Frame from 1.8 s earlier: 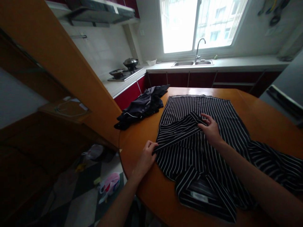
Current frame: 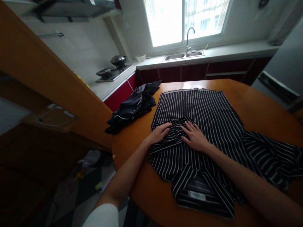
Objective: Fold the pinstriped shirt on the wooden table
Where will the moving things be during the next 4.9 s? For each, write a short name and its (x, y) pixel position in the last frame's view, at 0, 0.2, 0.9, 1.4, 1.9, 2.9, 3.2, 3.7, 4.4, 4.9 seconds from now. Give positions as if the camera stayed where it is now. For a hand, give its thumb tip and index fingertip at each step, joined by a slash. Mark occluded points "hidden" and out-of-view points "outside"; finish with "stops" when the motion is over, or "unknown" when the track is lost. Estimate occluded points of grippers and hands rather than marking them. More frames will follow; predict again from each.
black pinstriped shirt: (195, 140) (197, 140) (198, 141) (196, 139) (192, 139) (191, 139) (189, 138) (188, 134) (188, 134) (190, 140)
left hand: (170, 129)/(173, 125) (161, 141)/(162, 137) (155, 158)/(158, 160) (177, 130)/(180, 124) (176, 129)/(179, 122) (175, 133)/(177, 124) (174, 131)/(176, 123) stops
right hand: (182, 137)/(181, 127) (183, 137)/(181, 127) (188, 134)/(183, 125) (202, 126)/(197, 119) (186, 132)/(188, 122) (187, 132)/(189, 122) (187, 130)/(190, 120) (253, 140)/(253, 131) outside (207, 108)/(207, 108)

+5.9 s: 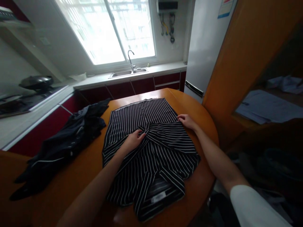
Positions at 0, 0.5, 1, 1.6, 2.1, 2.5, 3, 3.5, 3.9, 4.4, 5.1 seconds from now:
left hand: (145, 134)/(144, 133) (143, 128)/(145, 126) (132, 130)/(133, 126) (125, 169)/(130, 157) (127, 150)/(131, 141) (147, 140)/(147, 131) (147, 140)/(147, 131) (147, 140)/(147, 131) (147, 140)/(147, 131) (145, 136)/(146, 135) (145, 138)/(146, 132)
right hand: (179, 119)/(176, 119) (177, 119)/(175, 119) (177, 120)/(177, 119) (183, 125)/(177, 118) (173, 128)/(171, 121) (155, 137)/(155, 128) (160, 133)/(166, 124) (179, 117)/(181, 115) (178, 120)/(179, 116) (180, 119)/(180, 116) (179, 117)/(178, 113)

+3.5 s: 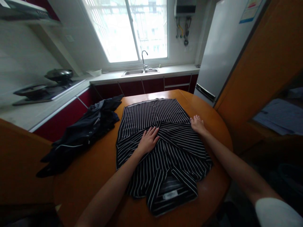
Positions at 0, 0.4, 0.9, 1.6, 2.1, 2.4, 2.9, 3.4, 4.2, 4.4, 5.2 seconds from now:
left hand: (159, 137)/(159, 128) (159, 137)/(159, 128) (157, 133)/(158, 132) (156, 135)/(158, 129) (154, 132)/(156, 133) (153, 134)/(156, 134) (161, 138)/(163, 131) stops
right hand: (191, 118)/(193, 116) (189, 121)/(190, 118) (191, 120)/(192, 117) (192, 118)/(190, 114) (189, 123)/(188, 119) (191, 123)/(190, 119) (190, 119)/(188, 114) (187, 123)/(189, 118) (180, 128)/(180, 122) (184, 125)/(185, 120) (185, 122)/(184, 117)

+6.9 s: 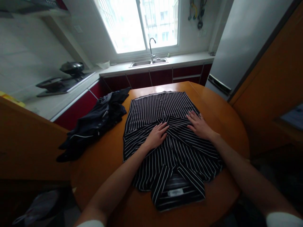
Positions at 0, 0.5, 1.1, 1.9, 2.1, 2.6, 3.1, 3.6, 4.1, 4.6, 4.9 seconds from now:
left hand: (166, 134)/(170, 127) (166, 134)/(170, 127) (166, 134)/(170, 126) (166, 134)/(170, 126) (167, 134)/(170, 127) (165, 135)/(169, 126) (132, 135)/(129, 134) (132, 136)/(128, 136) (133, 151)/(133, 149) (126, 179)/(124, 180) (124, 182)/(122, 185)
right hand: (188, 125)/(186, 115) (182, 138)/(177, 126) (200, 117)/(204, 113) (191, 124)/(192, 117) unknown

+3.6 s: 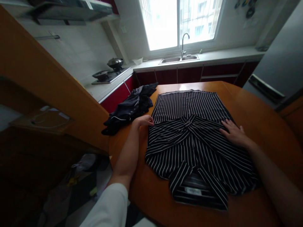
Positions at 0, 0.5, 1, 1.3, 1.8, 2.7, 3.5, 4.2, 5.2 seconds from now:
left hand: (155, 126)/(152, 125) (157, 139)/(156, 138) (148, 161)/(145, 161) (145, 162)/(144, 164) (145, 164)/(142, 169) (144, 166)/(149, 163) (142, 156)/(146, 149) (143, 164)/(147, 162) (143, 160)/(146, 145)
right hand: (220, 128)/(221, 122) (221, 128)/(222, 122) (221, 128)/(222, 122) (221, 128)/(222, 122) (221, 128)/(222, 122) (221, 127)/(223, 122) (219, 127)/(222, 122) (163, 191)/(158, 185) (209, 181)/(204, 160)

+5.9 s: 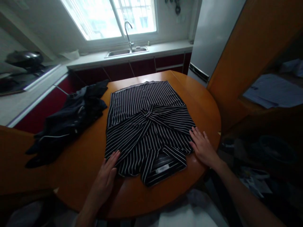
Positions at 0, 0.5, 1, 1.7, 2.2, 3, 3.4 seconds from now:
left hand: (115, 166)/(119, 152) (113, 170)/(110, 165) (104, 167)/(107, 164) (151, 200)/(155, 161) (141, 179)/(153, 167) (142, 149)/(143, 147) (141, 142)/(141, 138)
right hand: (191, 139)/(188, 128) (196, 140)/(193, 130) (196, 140)/(193, 132) (185, 170)/(175, 156) (185, 161)/(177, 160) (174, 138)/(172, 135) (172, 132)/(170, 129)

